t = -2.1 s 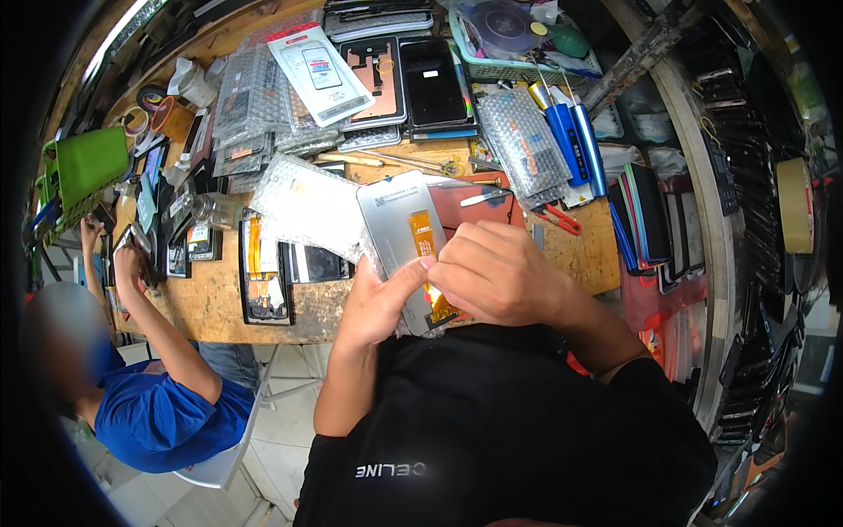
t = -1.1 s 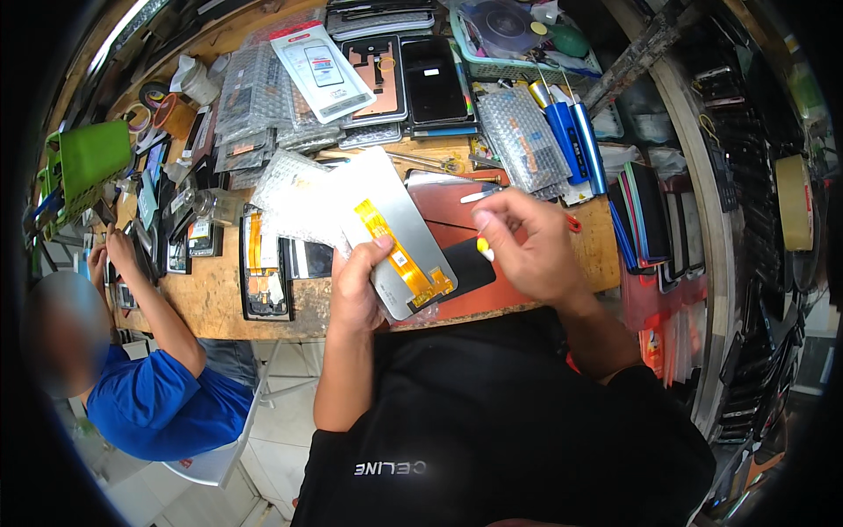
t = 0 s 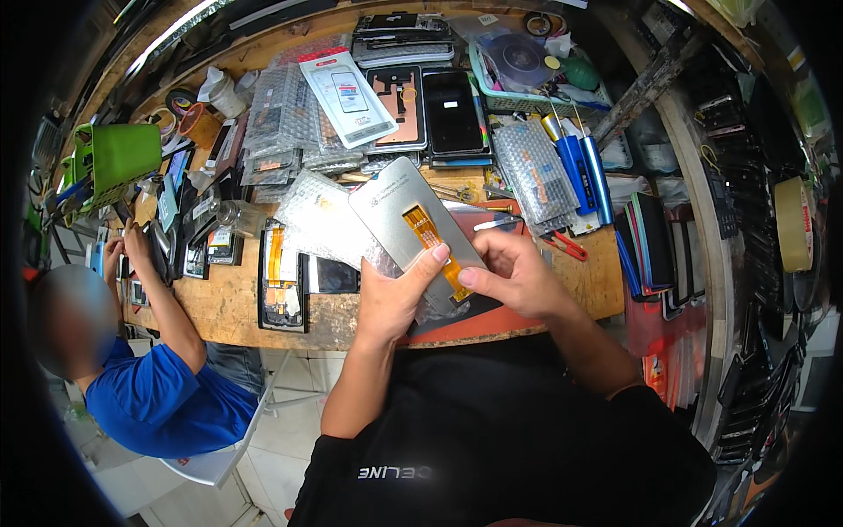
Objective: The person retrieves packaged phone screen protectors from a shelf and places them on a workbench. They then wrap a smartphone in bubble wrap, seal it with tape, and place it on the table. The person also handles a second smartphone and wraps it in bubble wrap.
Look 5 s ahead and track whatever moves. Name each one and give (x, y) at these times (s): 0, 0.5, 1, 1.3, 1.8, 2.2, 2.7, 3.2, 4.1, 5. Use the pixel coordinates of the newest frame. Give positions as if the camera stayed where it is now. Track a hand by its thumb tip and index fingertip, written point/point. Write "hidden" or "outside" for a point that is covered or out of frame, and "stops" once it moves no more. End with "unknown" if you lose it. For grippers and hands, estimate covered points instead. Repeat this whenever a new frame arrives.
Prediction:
phone display panel with orange flex cable: (419, 237) (407, 226) (394, 222) (394, 227) (408, 231) (410, 227) (445, 211) (450, 228) (418, 241) (414, 253)
bubble wrap pouch: (382, 261) (375, 253) (373, 261) (368, 267) (378, 266) (382, 260) (319, 223) (312, 217) (371, 245) (331, 256)
small yellow and red sticker tab: (480, 271) (467, 257) (433, 250) (430, 258) (442, 272) (457, 263) (475, 253) hidden hidden (435, 255)
left hand: (445, 248)/(430, 222) (427, 233)/(418, 214) (415, 229)/(410, 222) (410, 236)/(404, 222) (433, 251)/(420, 225) (438, 251)/(422, 219) (311, 222)/(304, 202) (284, 221)/(294, 200) (376, 253)/(370, 179) (330, 267)/(319, 185)
right hand: (464, 277)/(461, 269) (474, 260)/(468, 243) (438, 261)/(441, 236) (452, 254)/(456, 204) (447, 240)/(449, 243) (439, 235)/(440, 240) (479, 225)/(471, 215) (459, 237)/(477, 232) (438, 249)/(443, 214) (464, 263)/(440, 244)

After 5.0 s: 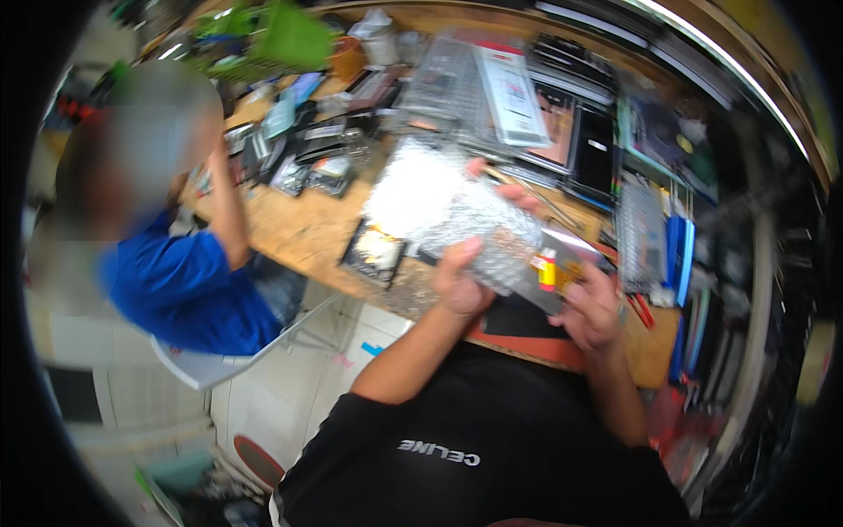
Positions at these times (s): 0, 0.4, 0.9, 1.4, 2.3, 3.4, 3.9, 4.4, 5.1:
phone display panel with orange flex cable: (529, 261) (495, 247) (502, 243) (527, 269) (531, 275) (476, 361) (417, 375) (405, 406) (425, 387)
bubble wrap pouch: (468, 231) (480, 237) (492, 237) (515, 255) (495, 241) (442, 347) (387, 369) (356, 405) (399, 381)
small yellow and red sticker tab: (547, 270) (518, 265) (539, 278) (544, 290) (551, 311) (500, 381) (458, 392) (441, 411) (455, 400)
left hand: (474, 240)/(475, 162) (512, 265)/(512, 194) (514, 259)/(515, 191) (535, 287)/(545, 216) (511, 252)/(537, 201) (472, 372)/(472, 297) (418, 389)/(418, 331) (343, 425)/(330, 348) (383, 401)/(389, 323)
right hand: (570, 287)/(553, 262) (542, 283)/(534, 276) (556, 288)/(544, 266) (537, 276)/(544, 251) (569, 326)/(554, 299) (518, 381)/(511, 369) (478, 391)/(466, 383) (459, 407)/(442, 393) (466, 398)/(456, 385)

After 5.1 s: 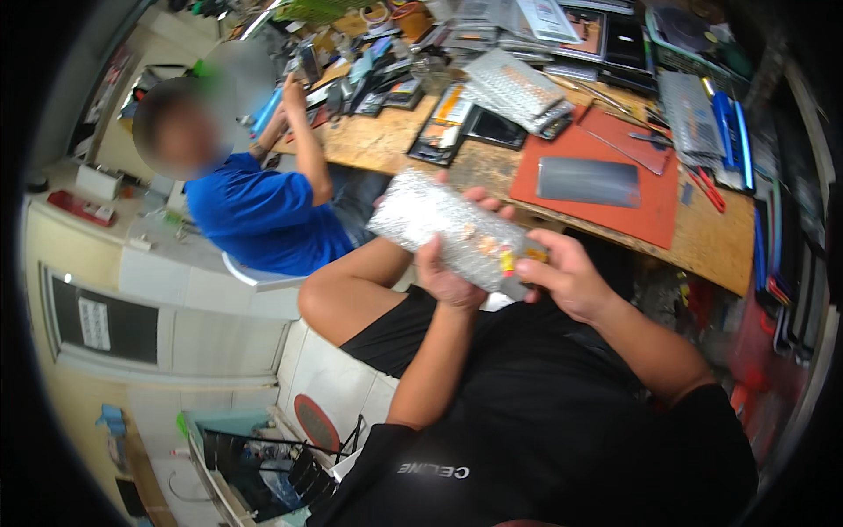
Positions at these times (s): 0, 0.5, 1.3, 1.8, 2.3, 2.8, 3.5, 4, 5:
phone display panel with orange flex cable: (474, 242) (484, 228) (553, 198) (532, 194) (517, 178) (517, 155) (557, 150) (571, 113) (574, 115)
bubble wrap pouch: (447, 229) (453, 208) (532, 172) (504, 178) (492, 160) (490, 121) (519, 113) (556, 88) (549, 79)
small yellow and red sticker tab: (507, 263) (519, 248) hidden hidden hidden (536, 179) (574, 176) (587, 141) (590, 139)
left hand: (424, 237)/(442, 173) (445, 215)/(453, 158) (545, 181)/(561, 118) (521, 204)/(532, 126) (510, 174)/(531, 123) (473, 126)/(521, 93) (545, 122)/(539, 102) (582, 118)/(588, 92) (517, 70)/(562, 67)
right hand: (520, 263)/(512, 256) (530, 242)/(523, 242) (570, 233)/(563, 232) (553, 213)/(554, 223) (553, 206)/(557, 190) (561, 204)/(555, 189) (598, 196)/(591, 181) (608, 166)/(602, 153) (610, 167)/(604, 155)

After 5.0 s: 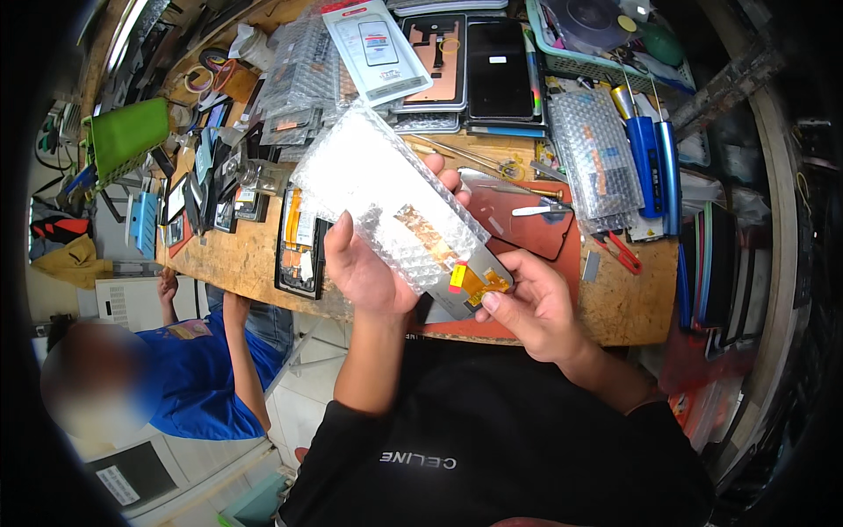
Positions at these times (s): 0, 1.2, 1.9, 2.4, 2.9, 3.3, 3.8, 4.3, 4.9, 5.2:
phone display panel with orange flex cable: (432, 245) (455, 230) (469, 238) (485, 268) (496, 243) (496, 205) (529, 179) (522, 179) (522, 190) (512, 192)
bubble wrap pouch: (389, 200) (413, 191) (443, 203) (448, 241) (470, 239) (478, 201) (516, 184) (508, 185) (503, 200) (499, 198)
small yellow and red sticker tab: (457, 278) (483, 262) (499, 289) hidden hidden hidden (561, 175) (550, 174) (556, 189) (544, 194)
left hand: (341, 220)/(407, 155) (394, 229)/(436, 159) (407, 240)/(460, 181) (463, 307)/(482, 243) (445, 281)/(384, 169) (447, 243)/(492, 153) (480, 232)/(483, 149) (477, 235)/(486, 187) (485, 241)/(479, 194) (481, 244)/(490, 207)
right hand: (488, 299)/(479, 275) (511, 280)/(504, 258) (502, 272)/(512, 276) (493, 274)/(533, 269) (565, 237)/(579, 236) (552, 193)/(549, 165) (569, 159)/(567, 122) (564, 152)/(574, 131) (544, 188)/(552, 139) (541, 188)/(549, 151)

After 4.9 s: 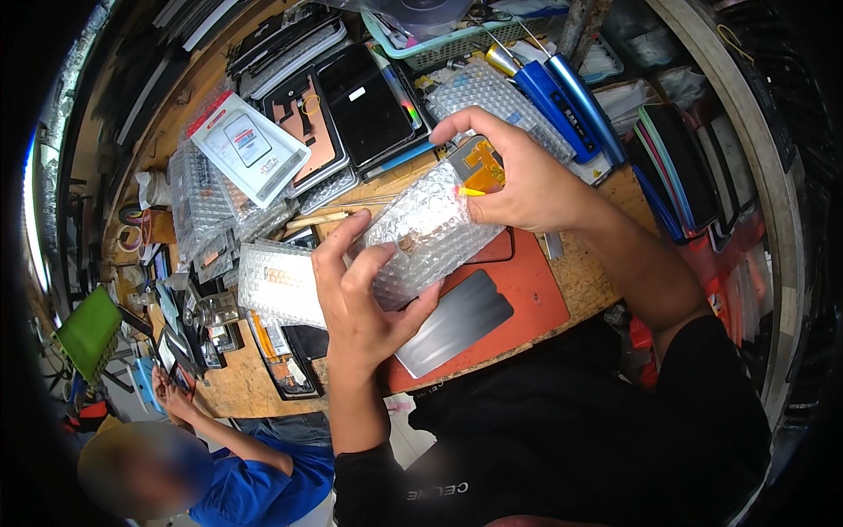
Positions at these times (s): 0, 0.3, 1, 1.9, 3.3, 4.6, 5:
phone display panel with orange flex cable: (437, 213) (430, 220) (408, 245) (298, 273) (274, 261) (277, 303) (272, 277)
bubble wrap pouch: (424, 233) (419, 233) (412, 245) (296, 270) (272, 258) (277, 303) (272, 277)
small yellow and red sticker tab: (472, 192) (461, 205) (434, 236) (300, 273) (280, 269) (320, 340) (312, 294)
thin flat metal strip tool: hidden hidden hidden hidden (330, 329) (337, 306) (358, 341)
left hand: (432, 278)/(393, 244) (431, 282)/(414, 247) (432, 275)/(376, 239) (235, 313)/(279, 207) (224, 300)/(256, 210) (256, 360)/(282, 218) (245, 310)/(276, 211)
right hand: (459, 198)/(441, 145) (456, 200)/(445, 159) (457, 206)/(446, 187) (596, 172)/(585, 153) (417, 369)/(389, 395) (406, 353)/(385, 357) (445, 374)/(432, 384)

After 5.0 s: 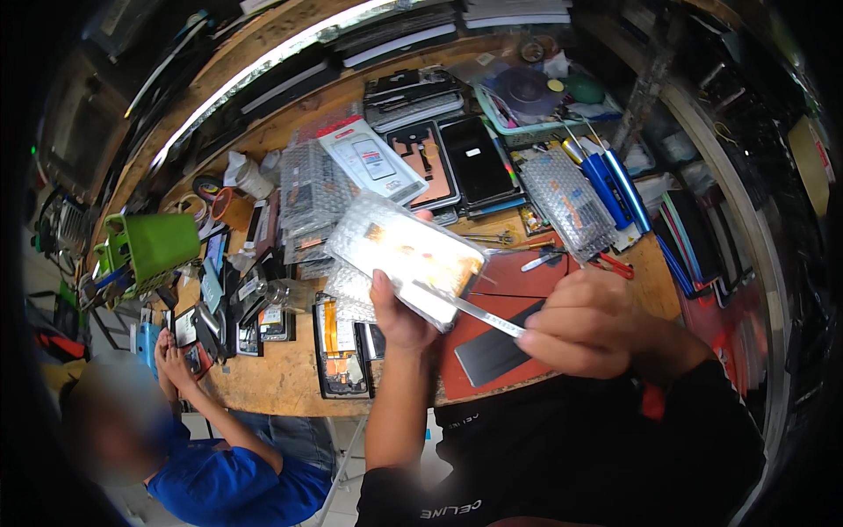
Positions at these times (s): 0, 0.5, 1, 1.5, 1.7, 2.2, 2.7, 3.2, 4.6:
phone display panel with orange flex cable: (406, 256) (434, 245) (519, 255) (500, 267) (512, 263) (523, 270) (577, 184) (560, 197) (560, 197)
bubble wrap pouch: (406, 256) (437, 243) (526, 254) (505, 264) (515, 262) (527, 268) (576, 184) (560, 197) (560, 197)
small yellow and red sticker tab: (438, 274) (430, 245) (474, 265) (517, 285) (536, 283) (534, 282) (601, 202) (586, 213) (586, 213)
thin flat metal strip tool: (474, 311) (544, 243) (536, 232) stops
white and red screen protector package: (371, 162) (371, 162) (371, 162) (371, 162) (371, 162) (371, 162) (371, 162) (371, 162) (338, 202)
left hand: (369, 277)/(404, 216) (398, 245)/(408, 226) (487, 283)/(490, 240) (520, 293)/(501, 272) (541, 293)/(529, 272) (468, 281)/(450, 263) (413, 331)/(409, 314) (411, 297)/(417, 290) (345, 218)/(352, 205)
right hand: (542, 334)/(539, 331) (574, 265)/(571, 257) (525, 291)/(520, 290) (551, 302)/(540, 294) (558, 296)/(541, 289) (562, 297)/(551, 295) (615, 215)/(610, 201) (490, 226)/(489, 208) (428, 227)/(425, 211)

